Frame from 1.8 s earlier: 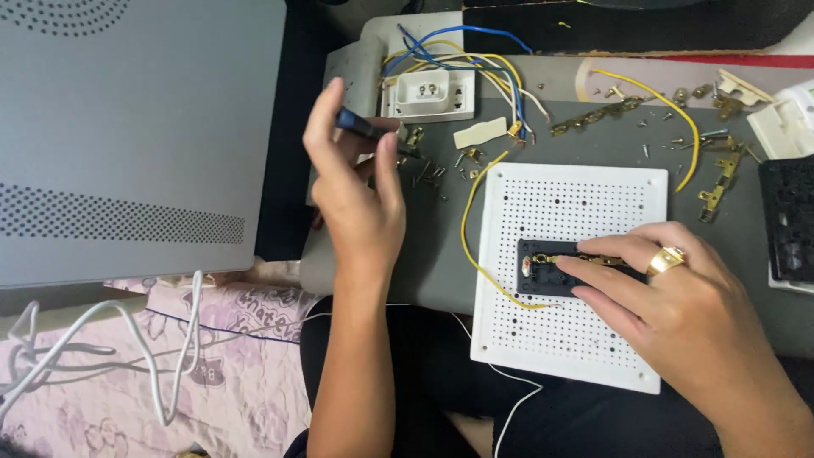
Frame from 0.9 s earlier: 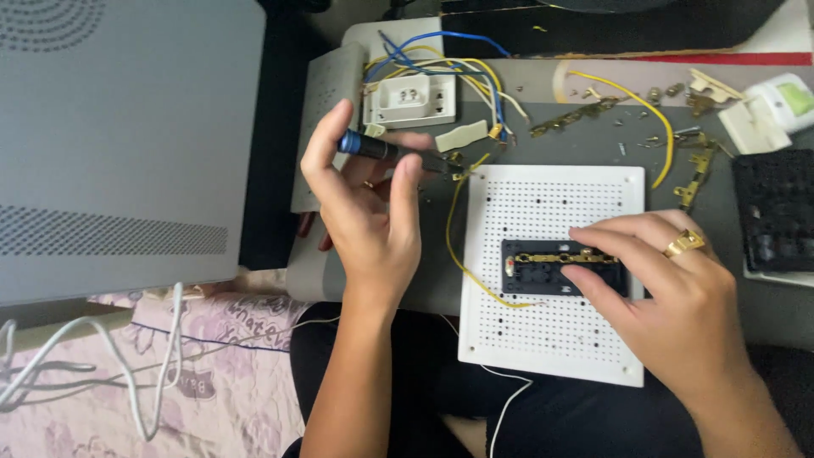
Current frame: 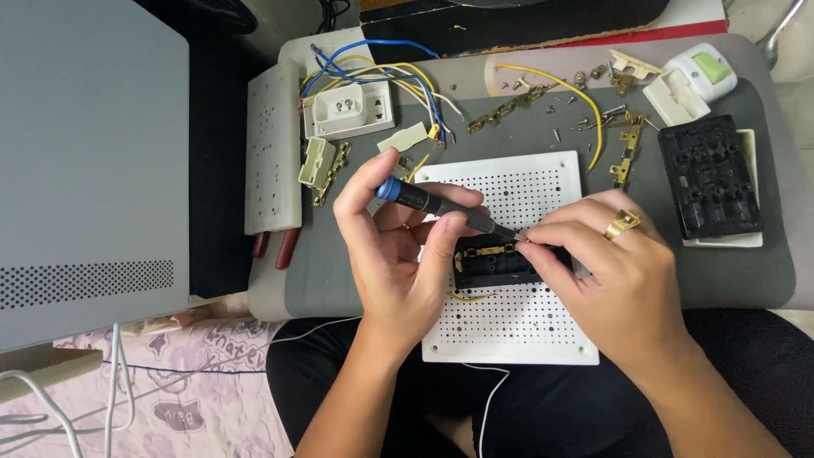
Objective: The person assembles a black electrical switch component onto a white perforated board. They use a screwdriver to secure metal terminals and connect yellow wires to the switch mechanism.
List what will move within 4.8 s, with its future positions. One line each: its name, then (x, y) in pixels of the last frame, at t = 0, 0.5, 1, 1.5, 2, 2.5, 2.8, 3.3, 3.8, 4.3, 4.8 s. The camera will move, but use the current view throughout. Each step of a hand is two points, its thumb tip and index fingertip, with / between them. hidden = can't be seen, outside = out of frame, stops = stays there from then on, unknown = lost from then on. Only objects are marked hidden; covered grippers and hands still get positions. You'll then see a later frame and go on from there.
black screwdriver with blue cap: (443, 207) (470, 219) (495, 228) (517, 229) (541, 230) (542, 231) hidden hidden hidden hidden hidden
left hand: (454, 216)/(394, 161) (487, 234)/(432, 193) (509, 245)/(475, 205) (538, 249)/(562, 220) (528, 231)/(547, 207) (532, 231)/(551, 204) (551, 241)/(543, 206) (548, 245)/(546, 205) (554, 242)/(540, 194) (548, 238)/(548, 201) (553, 238)/(559, 203)
right hand: (519, 234)/(533, 238) (561, 235)/(562, 231) (545, 245)/(549, 246) (545, 238)/(568, 253) (544, 243)/(554, 248) (543, 243)/(558, 248) (539, 244)/(550, 248) (546, 243)/(554, 249) (542, 244)/(553, 249) stops

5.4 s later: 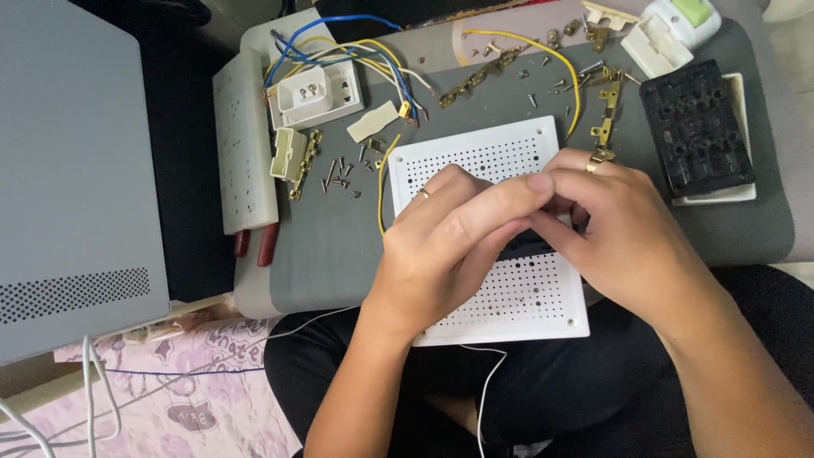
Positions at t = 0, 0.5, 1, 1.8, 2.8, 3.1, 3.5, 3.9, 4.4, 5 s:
black screwdriver with blue cap: hidden hidden (315, 182) (223, 147) (279, 142) (477, 210) (452, 204) (421, 208) stops
brass terminal strip: (307, 164) (307, 164) (307, 164) (307, 164) (334, 163) (499, 242) (498, 237) (476, 239) stops
left hand: (526, 213)/(532, 181) (517, 219)/(527, 183) (345, 185)/(222, 150) (280, 175)/(282, 148) (334, 174)/(328, 168) (495, 242)/(481, 232) (477, 245)/(474, 219) (447, 252)/(443, 236) (449, 255)/(442, 240) (445, 248)/(441, 242)
right hand: (522, 212)/(533, 213) (520, 217)/(525, 215) (539, 214)/(535, 211) (559, 171)/(551, 174) (550, 183)/(544, 187) (551, 187)/(539, 188) (532, 220)/(527, 218) (511, 249)/(506, 234) (514, 249)/(516, 243) (512, 241)/(513, 236)

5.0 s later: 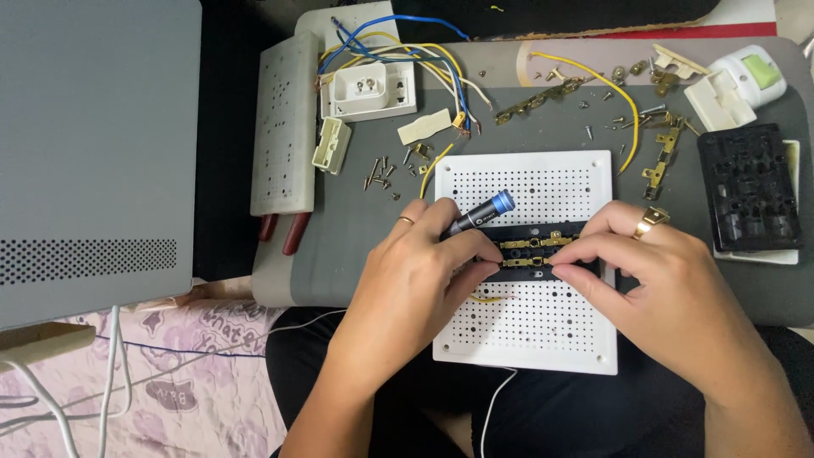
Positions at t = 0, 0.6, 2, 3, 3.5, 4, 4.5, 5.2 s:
black screwdriver with blue cap: (472, 219) (424, 184) (316, 186) (307, 160) (409, 201) (451, 218) (449, 220) (443, 235)
small metal screw: hidden hidden hidden hidden (498, 235) (534, 254) (534, 254) (520, 253)
left hand: (493, 266)/(489, 259) (415, 225)/(471, 212) (329, 180)/(222, 122) (322, 160)/(266, 122) (418, 202)/(359, 148) (461, 222)/(410, 163) (458, 222)/(408, 164) (469, 244)/(398, 194)
right hand: (559, 269)/(560, 264) (542, 272)/(508, 259) (534, 270)/(531, 271) (533, 272)/(518, 255) (514, 264)/(528, 228) (528, 250)/(537, 250) (535, 247)/(537, 251) (542, 241)/(550, 242)

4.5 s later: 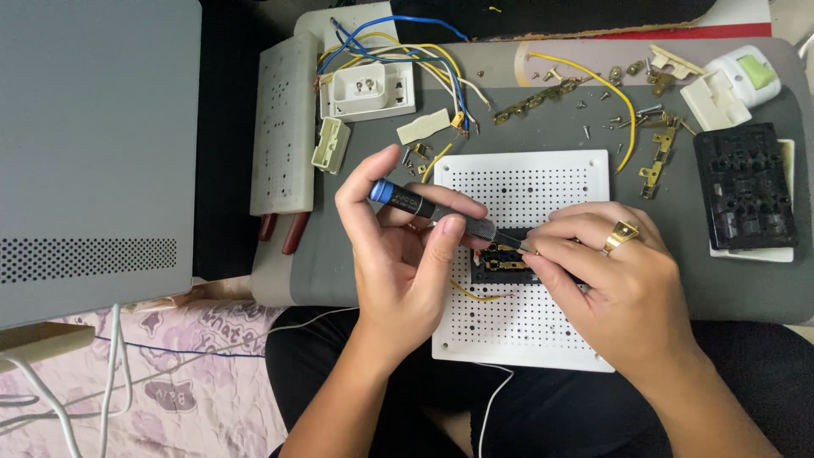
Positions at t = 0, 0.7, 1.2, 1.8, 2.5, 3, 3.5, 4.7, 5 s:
black screwdriver with blue cap: (445, 215) (439, 229) (475, 247) hidden hidden hidden hidden hidden hidden
left hand: (454, 217)/(404, 160) (465, 239)/(394, 189) (498, 260)/(455, 217) (524, 267)/(532, 243) (539, 245)/(565, 220) (537, 254)/(557, 222) (538, 251)/(552, 221) (541, 256)/(565, 243) (548, 248)/(564, 241)

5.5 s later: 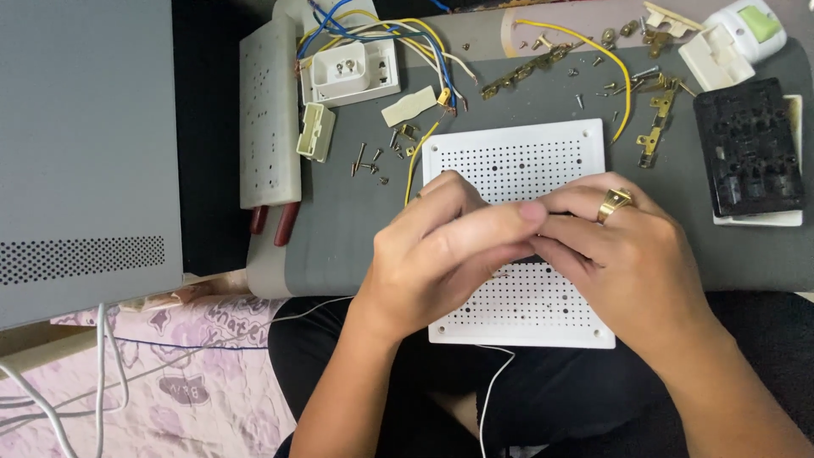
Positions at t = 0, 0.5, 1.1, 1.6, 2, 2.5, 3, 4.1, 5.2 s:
black screwdriver with blue cap: hidden hidden (528, 268) (339, 177) (352, 174) (358, 170) (285, 165) (372, 208) (438, 238)
small metal screw: hidden hidden hidden hidden hidden hidden hidden (463, 205) (529, 242)
left hand: (531, 235)/(528, 205) (506, 239)/(497, 194) (530, 240)/(540, 222) (349, 186)/(332, 196) (354, 183)/(346, 183) (351, 191)/(364, 152) (301, 152)/(323, 150) (368, 202)/(374, 196) (440, 239)/(440, 223)
right hand: (529, 231)/(528, 220) (525, 234)/(521, 225) (560, 235)/(558, 188) (577, 200)/(561, 185) (577, 201)/(554, 200) (577, 201)/(555, 205) (586, 194)/(565, 202) (522, 232)/(533, 204) (521, 232)/(538, 235)

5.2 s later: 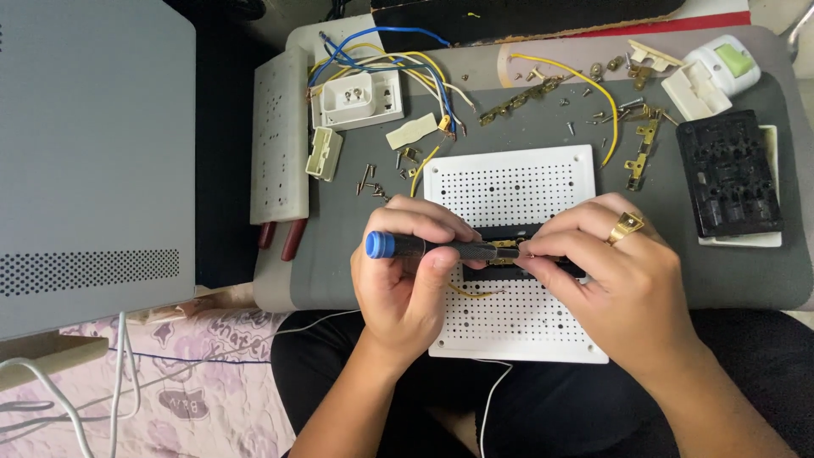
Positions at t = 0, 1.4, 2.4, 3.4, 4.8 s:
black screwdriver with blue cap: (439, 249) (500, 248) hidden (583, 238) (586, 230)
left hand: (441, 250)/(441, 235) (535, 259)/(504, 212) (585, 254)/(607, 218) (577, 246)/(606, 213) (576, 262)/(596, 234)
right hand: (517, 246)/(533, 249) (563, 244)/(547, 226) (562, 243)/(555, 235) (552, 242)/(541, 223) (569, 247)/(550, 235)

